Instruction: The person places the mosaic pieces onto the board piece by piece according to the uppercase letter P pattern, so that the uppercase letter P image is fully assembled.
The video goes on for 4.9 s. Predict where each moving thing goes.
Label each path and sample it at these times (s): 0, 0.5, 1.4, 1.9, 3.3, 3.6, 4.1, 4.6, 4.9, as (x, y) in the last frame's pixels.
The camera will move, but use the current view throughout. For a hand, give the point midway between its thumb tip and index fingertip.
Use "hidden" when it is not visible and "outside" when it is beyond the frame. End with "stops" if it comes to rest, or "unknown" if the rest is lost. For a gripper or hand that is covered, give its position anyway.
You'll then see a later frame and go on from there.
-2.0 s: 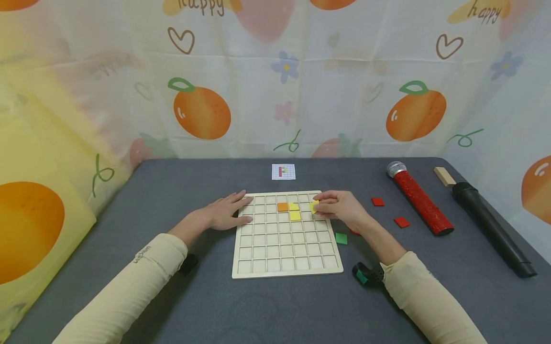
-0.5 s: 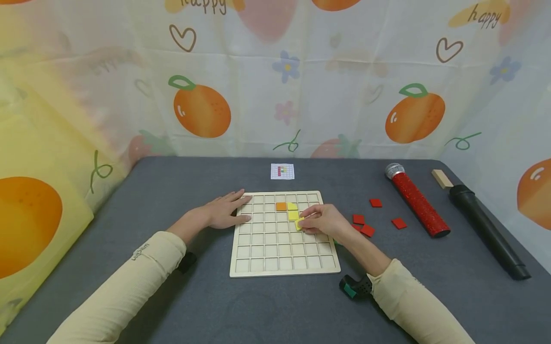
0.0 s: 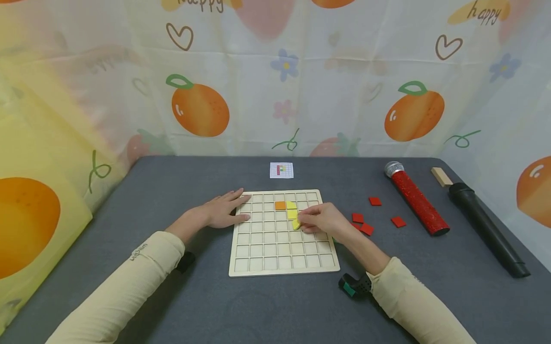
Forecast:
green square tile: (338, 239) (338, 239) (338, 239) (338, 239) (338, 236) (339, 233) (337, 232) (333, 222) (325, 219)
right hand: (292, 218) (292, 217) (292, 216) (307, 209) (328, 235) (327, 233) (327, 232) (325, 220) (319, 216)

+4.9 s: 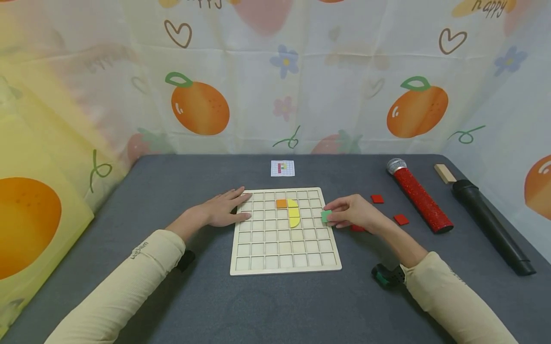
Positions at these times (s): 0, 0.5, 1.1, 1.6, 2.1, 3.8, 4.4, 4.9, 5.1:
green square tile: (326, 217) (313, 217) (298, 219) (291, 220) (287, 221) (283, 224) stops
right hand: (320, 214) (308, 214) (294, 216) (286, 218) (282, 219) (282, 211) (309, 197) (331, 195) (340, 196)

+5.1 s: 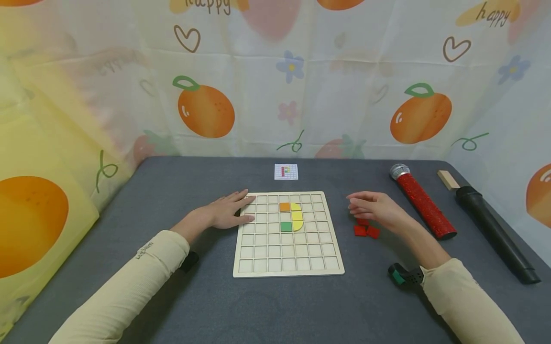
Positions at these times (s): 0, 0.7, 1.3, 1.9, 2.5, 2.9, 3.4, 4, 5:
red square tile: (373, 232) (373, 232) (373, 232) (373, 232) (374, 232) (374, 226) (357, 215) (331, 208) (298, 206)
right hand: (344, 200) (359, 213) (363, 224) (363, 228) (363, 230) (363, 225) (351, 213) (326, 205) (294, 203)

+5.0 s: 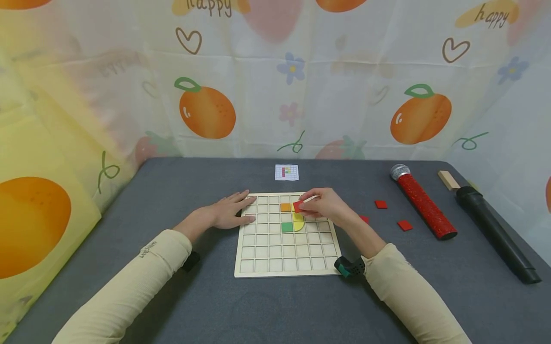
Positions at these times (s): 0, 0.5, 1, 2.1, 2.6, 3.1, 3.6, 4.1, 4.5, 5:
red square tile: (299, 206) (289, 205) (280, 200) (277, 206) stops
right hand: (295, 203) (285, 202) (276, 197) (273, 203) (273, 201) (272, 200) (276, 192) (293, 180) (315, 185) (338, 185)

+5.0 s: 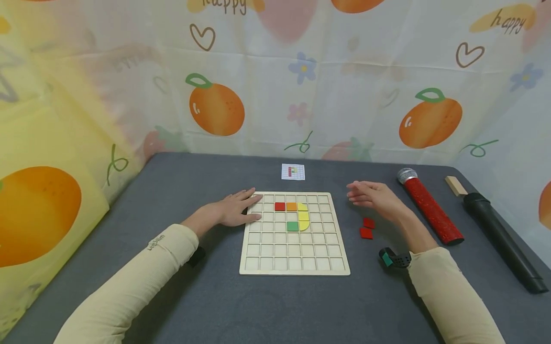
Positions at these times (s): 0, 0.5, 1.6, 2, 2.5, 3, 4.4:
red square tile: (388, 207) (388, 207) (388, 207) (388, 207) (388, 207) (388, 207) (376, 191)
right hand: (345, 186) (369, 183) (373, 188) (375, 199) (377, 203) (378, 204) (368, 191)

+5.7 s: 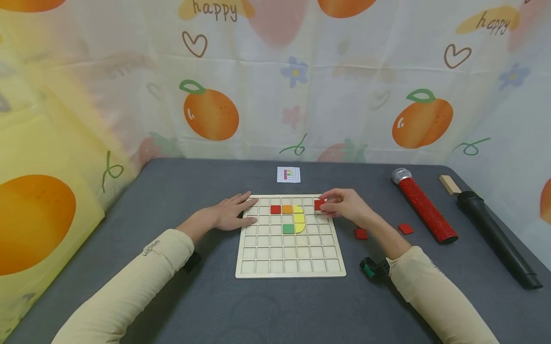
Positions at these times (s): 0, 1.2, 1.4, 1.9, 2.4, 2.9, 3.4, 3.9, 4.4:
red square tile: (319, 204) (287, 215) (283, 216) (278, 218) stops
right hand: (314, 203) (281, 213) (277, 213) (273, 215) (271, 216) (270, 216) (273, 208) (287, 201) (301, 202)

